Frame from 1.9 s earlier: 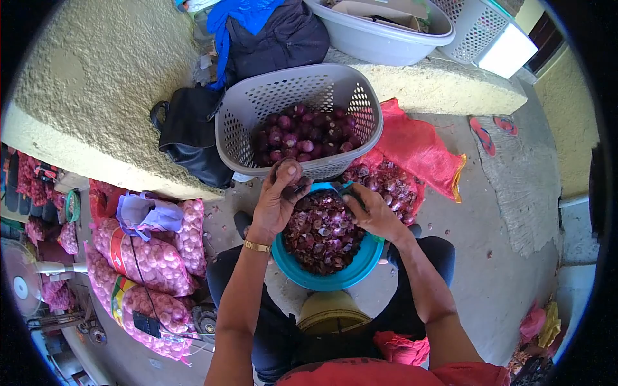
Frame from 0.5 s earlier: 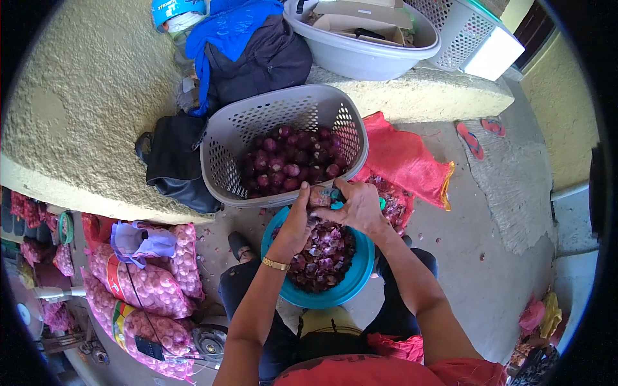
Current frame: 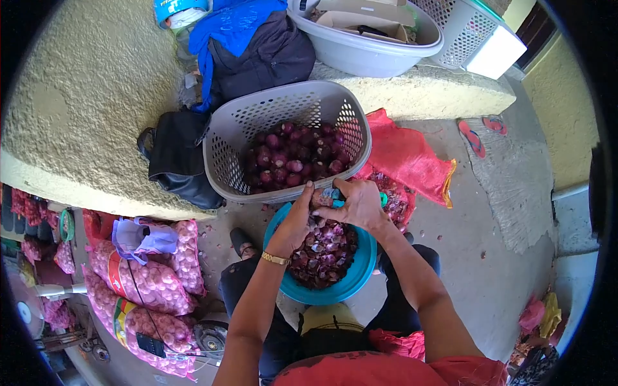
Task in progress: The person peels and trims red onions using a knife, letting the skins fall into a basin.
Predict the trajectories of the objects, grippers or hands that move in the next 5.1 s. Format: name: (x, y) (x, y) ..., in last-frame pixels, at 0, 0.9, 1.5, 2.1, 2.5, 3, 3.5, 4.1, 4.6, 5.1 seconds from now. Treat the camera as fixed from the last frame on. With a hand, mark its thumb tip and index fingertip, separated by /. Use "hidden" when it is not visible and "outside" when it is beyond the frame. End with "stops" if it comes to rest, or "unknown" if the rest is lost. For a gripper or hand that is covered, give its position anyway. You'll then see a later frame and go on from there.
red onion: (322, 198) (313, 195) (316, 196) (309, 198) (307, 196) (312, 192) (314, 191) (302, 191) (318, 220) (314, 222)
green-handled knife: (346, 196) (330, 198) (333, 198) (327, 199) (323, 202) (329, 197) (331, 194) (355, 198) (337, 206) (318, 201)
left hand: (309, 181)/(329, 194) (298, 185)/(319, 188) (298, 184)/(317, 186) (295, 186)/(307, 188) (292, 183)/(302, 183) (295, 180)/(310, 183) (301, 179)/(313, 184) (318, 194)/(310, 183) (326, 221)/(324, 208) (330, 222)/(326, 210)
right hand: (319, 213)/(341, 192) (313, 205)/(329, 195) (316, 207)/(331, 197) (307, 208)/(324, 193) (305, 206)/(318, 197) (311, 202)/(327, 190) (318, 198)/(331, 188) (361, 183)/(359, 177) (341, 199)/(336, 204) (428, 239)/(423, 230)

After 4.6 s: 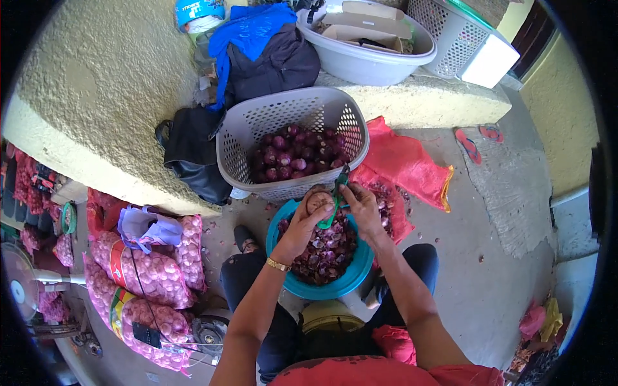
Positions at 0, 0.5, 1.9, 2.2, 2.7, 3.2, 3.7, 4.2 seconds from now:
red onion: (320, 204) (316, 205) (319, 191) (325, 191) (318, 190) (322, 194) (318, 197) (316, 198)
green-handled knife: (337, 193) (320, 186) (318, 170) (323, 170) (317, 169) (322, 171) (317, 177) (315, 178)
left hand: (327, 204)/(326, 194) (331, 205)/(328, 196) (333, 188)/(320, 182) (337, 191)/(329, 183) (329, 192)/(324, 182) (335, 196)/(329, 187) (332, 198)/(325, 189) (331, 201)/(323, 190)
right hand: (341, 188)/(336, 193) (423, 228)/(418, 220) (418, 275)/(419, 274) (422, 276)/(423, 275) (420, 271)/(421, 270) (418, 274)/(419, 272) (422, 277)/(423, 276) (423, 281)/(424, 279)

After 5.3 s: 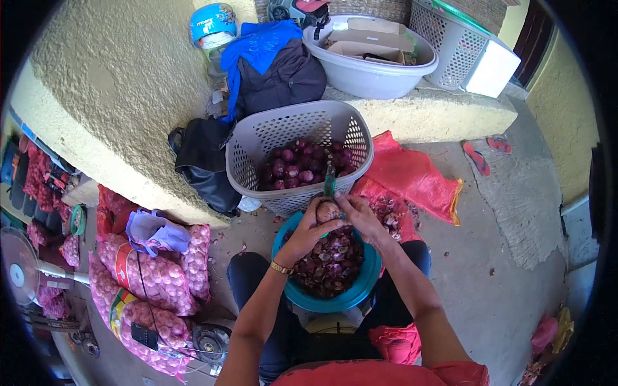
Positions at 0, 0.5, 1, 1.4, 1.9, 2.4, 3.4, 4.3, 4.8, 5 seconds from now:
red onion: (327, 212) (315, 210) (318, 204) (323, 207) (324, 216) (320, 217) (315, 210) (314, 209) (317, 212) (313, 208)
green-handled knife: (329, 187) (351, 191) (341, 206) (341, 209) (341, 213) (334, 216) (328, 214) (329, 213) (333, 213) (327, 215)
left hand: (340, 222)/(336, 202) (328, 218)/(325, 201) (303, 195)/(319, 195) (312, 194)/(326, 198) (314, 195)/(328, 205) (312, 200)/(324, 210) (303, 198)/(311, 201) (301, 197)/(314, 204) (306, 195)/(317, 201) (300, 197)/(312, 200)
right hand: (338, 196)/(329, 199) (353, 186)/(346, 184) (329, 215)/(339, 208) (324, 221)/(342, 206) (321, 229)/(344, 211) (318, 230)/(338, 218) (315, 219)/(326, 213) (313, 220)/(325, 207) (317, 221)/(331, 210) (313, 219)/(327, 212)

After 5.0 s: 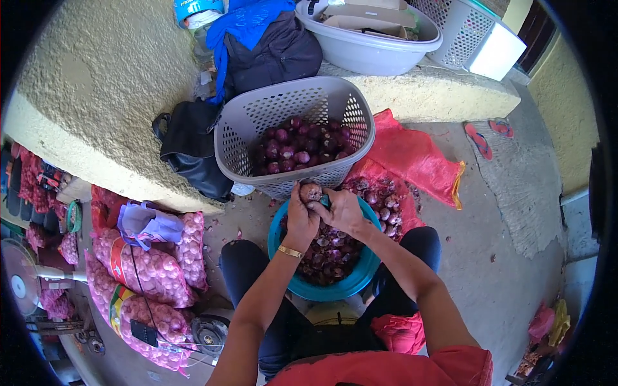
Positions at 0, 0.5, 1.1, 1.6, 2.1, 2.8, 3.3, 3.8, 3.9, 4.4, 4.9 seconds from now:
red onion: (310, 193) (311, 190) (298, 186) (313, 193) (318, 195) (320, 199) (314, 195) (313, 192) (311, 192) (311, 190) (307, 194)
green-handled knife: (325, 200) (326, 199) (336, 212) (334, 194) (338, 195) (335, 198) (329, 199) (329, 197) (327, 198) (324, 202) (344, 188)
left hand: (295, 181)/(309, 184) (292, 178)/(309, 182) (281, 174)/(292, 174) (303, 180)/(312, 184) (309, 181)/(317, 186) (310, 183)/(319, 188) (299, 182)/(310, 189) (297, 176)/(312, 180) (292, 179)/(307, 180) (289, 180)/(310, 180) (287, 179)/(305, 176)
right hand: (310, 205)/(325, 196) (311, 202)/(319, 198) (329, 229)/(334, 205) (318, 206)/(337, 185) (316, 211)/(338, 187) (318, 213)/(337, 193) (312, 207)/(327, 200) (313, 203)/(326, 198) (311, 203)/(323, 197) (308, 206)/(320, 196) (324, 196)/(328, 181)

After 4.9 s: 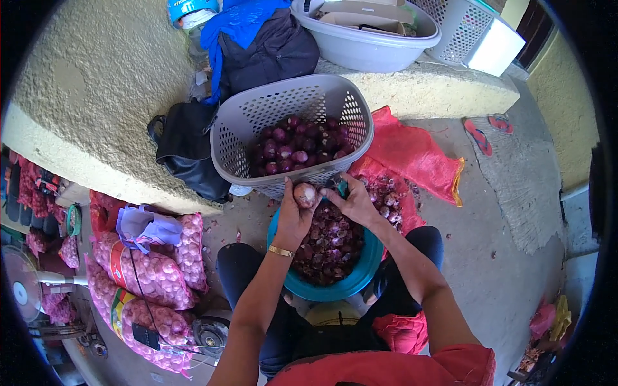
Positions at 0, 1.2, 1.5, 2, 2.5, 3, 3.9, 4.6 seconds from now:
red onion: (305, 195) (293, 205) (294, 203) (296, 204) (279, 192) (296, 203) (287, 193) (310, 191)
green-handled knife: (342, 188) (331, 200) (327, 200) (326, 194) (328, 204) (332, 198) (334, 209) (337, 204)
left hand: (284, 179)/(302, 176) (303, 213)/(297, 192) (304, 213)/(295, 195) (295, 204)/(292, 190) (289, 202)/(280, 179) (304, 218)/(301, 189) (298, 210)/(289, 179) (305, 211)/(298, 186)
right hand: (322, 197)/(326, 181) (311, 197)/(311, 197) (310, 200)/(313, 198) (317, 196)/(316, 191) (314, 220)/(312, 209) (312, 207)/(311, 195) (322, 225)/(318, 211) (315, 199)/(311, 191)

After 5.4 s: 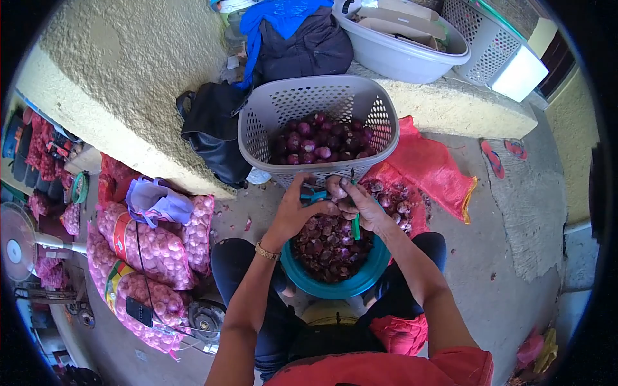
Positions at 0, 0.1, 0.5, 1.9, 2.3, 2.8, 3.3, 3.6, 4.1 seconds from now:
red onion: (337, 186) (334, 190) (341, 184) (332, 185) (332, 186) (332, 188) (329, 181) (331, 183) (323, 178)
green-handled knife: (354, 206) (353, 209) (358, 201) (354, 191) (355, 193) (357, 194) (359, 191) (358, 192) (346, 209)
left hand: (330, 207)/(319, 181) (338, 204)/(325, 180) (338, 202)/(331, 173) (331, 190)/(332, 168) (332, 193)/(334, 171) (330, 192)/(332, 176) (326, 186)/(325, 166) (330, 190)/(327, 169) (319, 179)/(318, 167)
right hand: (347, 178)/(338, 192) (342, 183)/(335, 194) (341, 188)/(338, 181) (341, 199)/(353, 187) (341, 199)/(356, 192) (343, 200)/(355, 196) (344, 202)/(359, 193) (345, 198)/(357, 188) (335, 214)/(349, 207)

